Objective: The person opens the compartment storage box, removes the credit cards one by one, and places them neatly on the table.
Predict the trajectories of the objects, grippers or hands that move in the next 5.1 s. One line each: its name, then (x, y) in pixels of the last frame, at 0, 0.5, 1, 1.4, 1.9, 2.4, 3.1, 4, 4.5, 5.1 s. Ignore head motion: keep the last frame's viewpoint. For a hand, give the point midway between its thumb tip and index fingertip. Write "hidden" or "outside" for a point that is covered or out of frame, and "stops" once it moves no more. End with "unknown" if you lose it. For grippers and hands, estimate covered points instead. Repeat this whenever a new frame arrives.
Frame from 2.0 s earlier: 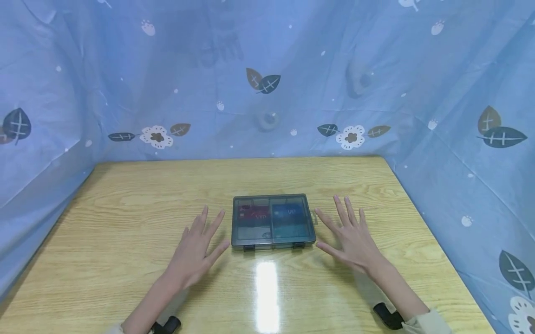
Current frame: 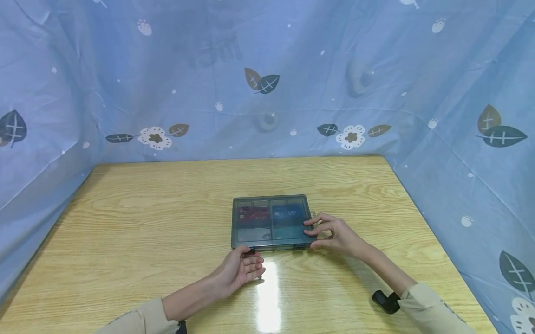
left hand: (256, 255) (256, 255) (259, 265) (271, 262) (304, 249) (311, 246) (311, 249) (312, 251) (288, 264) (243, 238)

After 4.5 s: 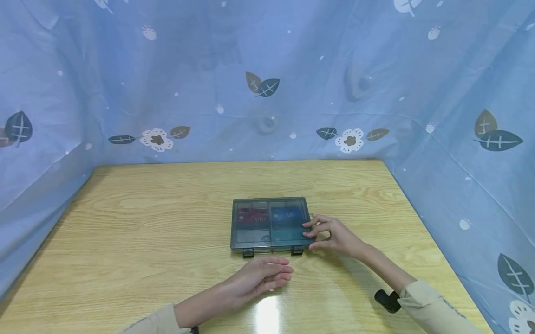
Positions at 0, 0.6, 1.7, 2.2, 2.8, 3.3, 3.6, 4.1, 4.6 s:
translucent gray compartment box with hinged lid: (271, 224) (270, 224) (271, 225) (270, 219) (269, 214) stops
left hand: (286, 265) (242, 238) (238, 218) (232, 173) (234, 173) (235, 180) (235, 183) stops

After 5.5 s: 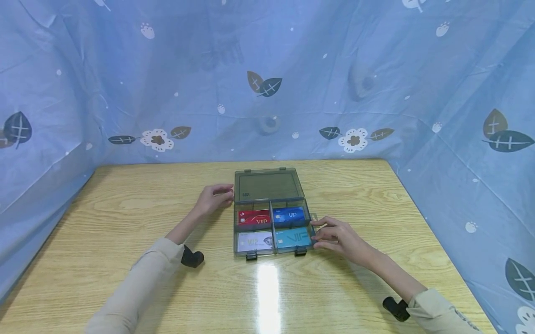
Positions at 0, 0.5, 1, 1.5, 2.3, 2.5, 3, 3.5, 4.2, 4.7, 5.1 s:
left hand: (233, 191) (228, 203) (230, 216) (234, 235) (243, 240) (245, 243) (244, 249) (243, 250) (243, 244) (241, 242) (244, 227)

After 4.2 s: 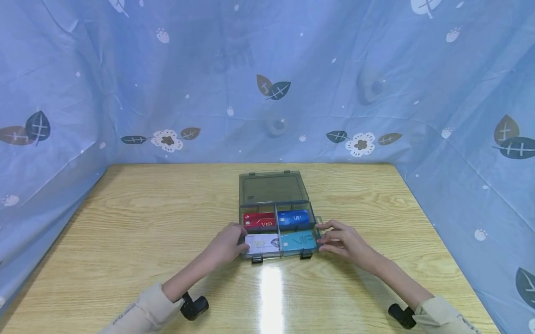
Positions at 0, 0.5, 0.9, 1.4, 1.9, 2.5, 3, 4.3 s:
white VIP card: (262, 243) (262, 244) (258, 239) (263, 240) (254, 238) (236, 219) (221, 211) (212, 193)
left hand: (248, 244) (247, 242) (250, 227) (258, 242) (245, 238) (224, 220) (210, 212) (203, 194)

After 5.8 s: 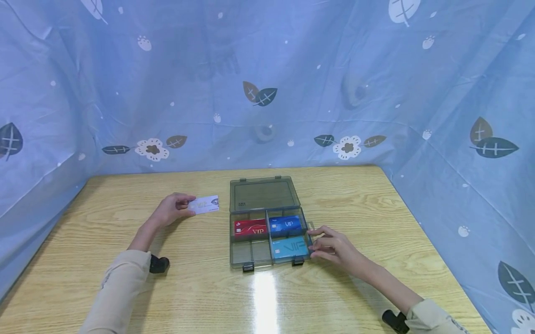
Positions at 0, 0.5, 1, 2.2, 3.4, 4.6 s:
left hand: (194, 206) (195, 203) (192, 199) (221, 227) (234, 244) (239, 234)

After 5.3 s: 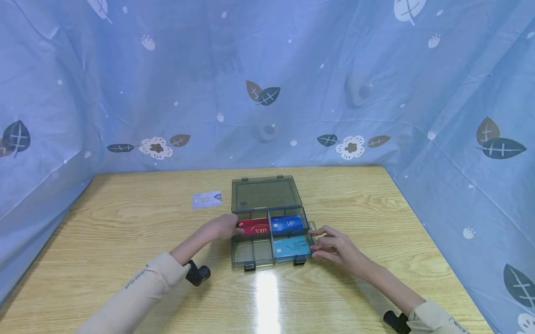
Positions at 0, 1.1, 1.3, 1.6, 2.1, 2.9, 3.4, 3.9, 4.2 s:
red VIP card: (253, 226) (255, 224) (256, 224) (254, 223) (252, 222) (245, 221) (238, 223) (220, 222) (207, 220)
left hand: (241, 235) (247, 222) (248, 223) (246, 223) (243, 222) (234, 223) (226, 224) (208, 225) (195, 222)

